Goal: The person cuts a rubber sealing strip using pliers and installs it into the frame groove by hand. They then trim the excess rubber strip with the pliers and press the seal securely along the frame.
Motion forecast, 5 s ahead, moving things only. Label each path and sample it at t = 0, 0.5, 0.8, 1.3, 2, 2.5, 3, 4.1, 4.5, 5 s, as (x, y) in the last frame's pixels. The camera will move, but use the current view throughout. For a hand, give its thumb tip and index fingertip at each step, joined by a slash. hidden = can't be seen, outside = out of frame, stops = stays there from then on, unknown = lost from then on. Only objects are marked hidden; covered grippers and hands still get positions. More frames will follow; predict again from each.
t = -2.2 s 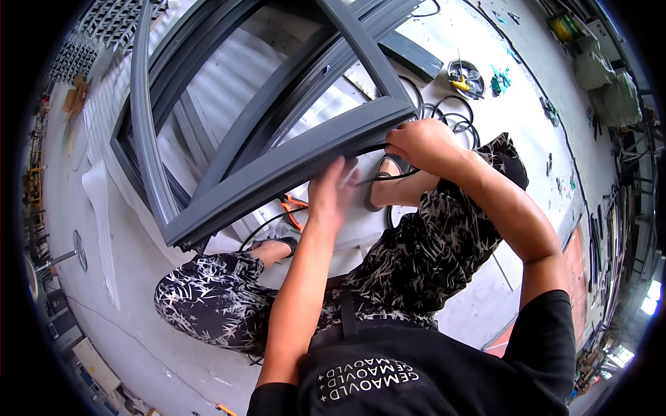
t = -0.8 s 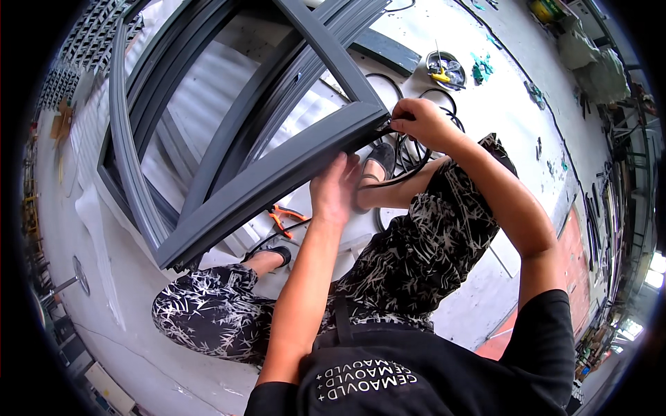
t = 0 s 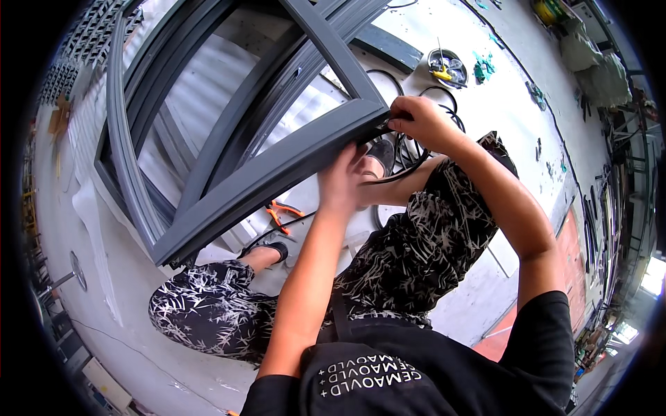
gray aluminum window frame: (233, 109) (227, 85) (210, 61) (199, 73) (174, 105) (189, 100) (185, 106) (181, 119) stops
black rubber sealing strip: (381, 129) (404, 126) (404, 126) (404, 126) (404, 126) (404, 126) (240, 291) (295, 269) (294, 269) (260, 245)
orange-handled pliers: (280, 214) (280, 214) (280, 214) (280, 214) (280, 214) (280, 214) (280, 214) (279, 194) (284, 193) (267, 245)
left hand: (352, 145)/(347, 137) (208, 244)/(222, 242) (199, 205)/(203, 199) (163, 221)/(169, 220) (168, 202)/(151, 225) (148, 202)/(133, 209) (213, 272)/(221, 271) (233, 274)/(241, 267) (225, 274)/(233, 268) (226, 268)/(232, 264)
right hand: (392, 126)/(394, 118) (394, 96)/(402, 87) (314, 127)/(337, 118) (258, 231)/(280, 211) (222, 137)/(241, 125) (194, 173)/(217, 170) (195, 166)/(216, 166) (290, 208)/(295, 194) (298, 196)/(300, 187) (287, 249)/(289, 241)

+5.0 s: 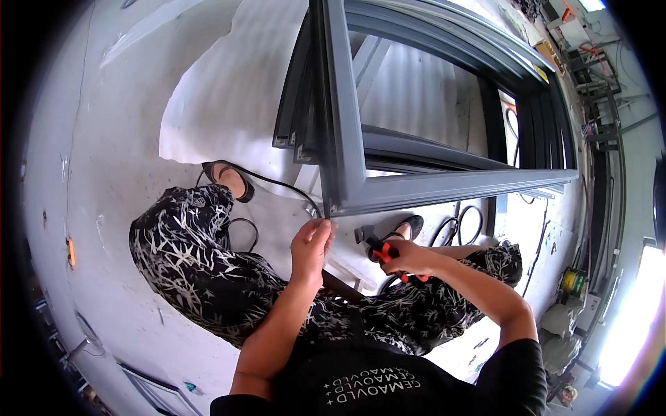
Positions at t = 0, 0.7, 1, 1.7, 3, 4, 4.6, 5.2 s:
black rubber sealing strip: (317, 215) (315, 218) (313, 218) (315, 216) (440, 201) (338, 233) stops
orange-handled pliers: (387, 253) (370, 235) (369, 234) (375, 254) (392, 218) stops
left hand: (327, 223)/(331, 224) (327, 225)/(326, 220) (326, 226)/(325, 220) (323, 223)/(321, 220) (268, 161)/(275, 158) (333, 240)/(323, 233) (319, 183)/(319, 183) (319, 186)/(319, 185)
right hand: (385, 266)/(380, 258) (376, 249)/(366, 229) (372, 245)/(365, 227) (379, 260)/(379, 251) (559, 225)/(559, 216) (329, 236)/(333, 227) (334, 236)/(329, 240) (334, 235)/(329, 244)

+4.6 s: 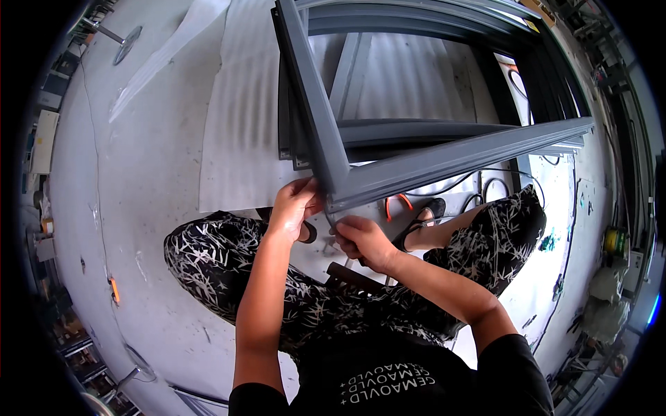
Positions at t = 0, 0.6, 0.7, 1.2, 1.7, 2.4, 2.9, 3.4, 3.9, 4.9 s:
black rubber sealing strip: (333, 222) (332, 221) (333, 221) (334, 217) (335, 210) (337, 207) (370, 200) (389, 189) (394, 187) (387, 186)
left hand: (316, 180)/(320, 180) (318, 182)/(321, 182) (320, 190)/(322, 188) (326, 199)/(326, 198) (324, 207)/(328, 203) (331, 206)/(336, 207) (328, 205)/(335, 208) (322, 201)/(330, 209) (320, 203)/(324, 201) (319, 200)/(322, 204)
right hand: (338, 226)/(335, 231) (338, 225)/(335, 234) (339, 224)/(334, 233) (340, 223)/(338, 230) (351, 217)/(343, 204) (352, 218)/(346, 205) (425, 207)/(412, 195) (448, 183)/(450, 177) (451, 180)/(455, 191) (442, 181)/(449, 181)

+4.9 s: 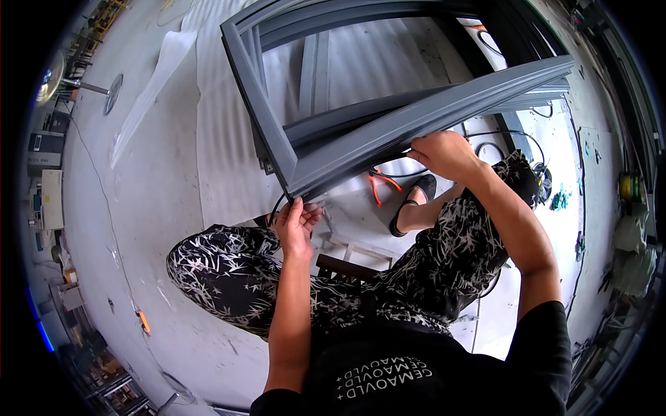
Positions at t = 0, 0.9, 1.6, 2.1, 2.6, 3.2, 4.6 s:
black rubber sealing strip: (359, 171) (324, 188) (333, 194) (333, 187) stops
left hand: (297, 198)/(302, 201) (306, 203)/(305, 198) (304, 201)/(309, 201) (302, 198)/(314, 208) (305, 197)/(315, 206) (305, 197)/(314, 204) (309, 197)/(314, 200)
right hand: (414, 155)/(423, 152) (356, 182)/(356, 179) (356, 186)/(360, 186) (370, 187)/(367, 181) (369, 183)/(364, 176) (369, 183)/(358, 174) (370, 185)/(370, 180)

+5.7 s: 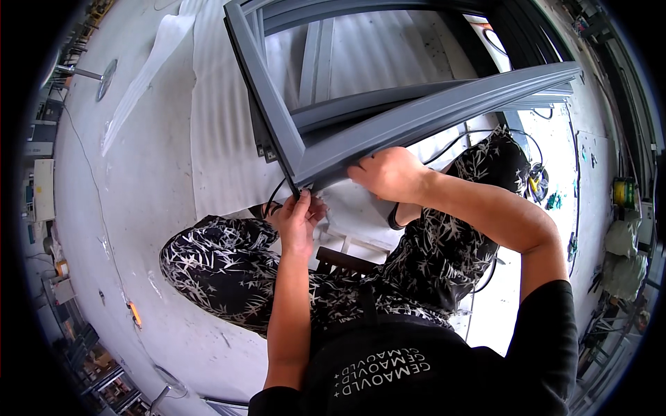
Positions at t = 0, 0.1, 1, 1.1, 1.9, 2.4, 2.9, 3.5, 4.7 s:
gray aluminum window frame: (387, 52) (387, 52) (387, 52) (387, 52) (387, 52) (387, 52) (387, 52) (387, 52) (358, 82)
black rubber sealing strip: (333, 181) (333, 183) (339, 248) (324, 227) (302, 218) (314, 205) (315, 194) (315, 193) (340, 222)
orange-handled pliers: (374, 179) (374, 179) (374, 179) (374, 179) (374, 179) (374, 179) hidden hidden (387, 171)
left hand: (304, 191)/(311, 195) (303, 197)/(311, 202) (304, 208)/(308, 208) (300, 207)/(308, 207) (290, 189)/(285, 193) (295, 192)/(298, 196) (300, 195)/(304, 201) (304, 197)/(311, 205) (300, 226)/(307, 225)
right hand: (371, 182)/(369, 177) (372, 188)/(363, 179) (356, 233)/(353, 219) (333, 242)/(333, 224) (326, 249)/(310, 228) (349, 221)/(320, 205) (343, 197)/(332, 190) (346, 197)/(329, 187) (392, 183)/(395, 179)

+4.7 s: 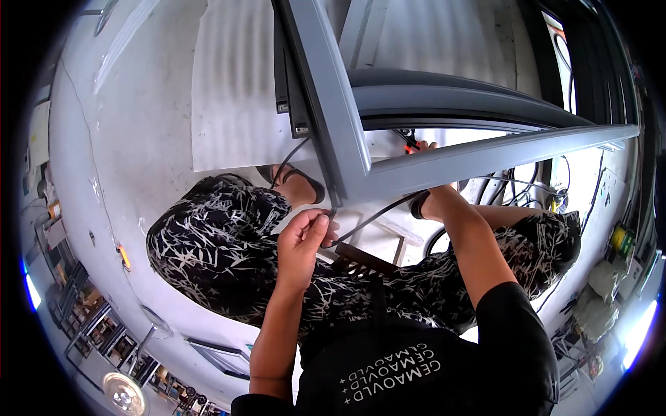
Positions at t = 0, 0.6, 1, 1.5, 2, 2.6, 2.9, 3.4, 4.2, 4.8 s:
gray aluminum window frame: (453, 68) (472, 68) (452, 70) (467, 41) stops
black rubber sealing strip: (369, 219) (373, 228) (370, 228) (341, 232) (348, 223) (349, 224) (349, 225) (357, 231) (371, 187) (369, 180)
orange-handled pliers: (412, 145) (423, 161) (422, 145) (395, 228) (397, 216) (394, 221) (395, 232) (401, 195) (391, 191) (391, 191)
left hand: (322, 218)/(329, 215) (323, 215)/(329, 211) (320, 216)/(327, 212) (325, 208)/(327, 200) (331, 204)/(330, 201) (331, 209)/(330, 201) (333, 203)/(333, 199) (336, 207)/(347, 204) (339, 196)/(340, 192) (337, 190)/(335, 182)
right hand: (416, 160)/(420, 155) (408, 157)/(411, 150) (409, 150)/(411, 139) (407, 262)/(392, 234) (395, 250)/(397, 233) (389, 248)/(390, 227) (384, 259)/(385, 246) (405, 218)/(411, 202) (407, 199)/(408, 187) (411, 190)/(407, 181)

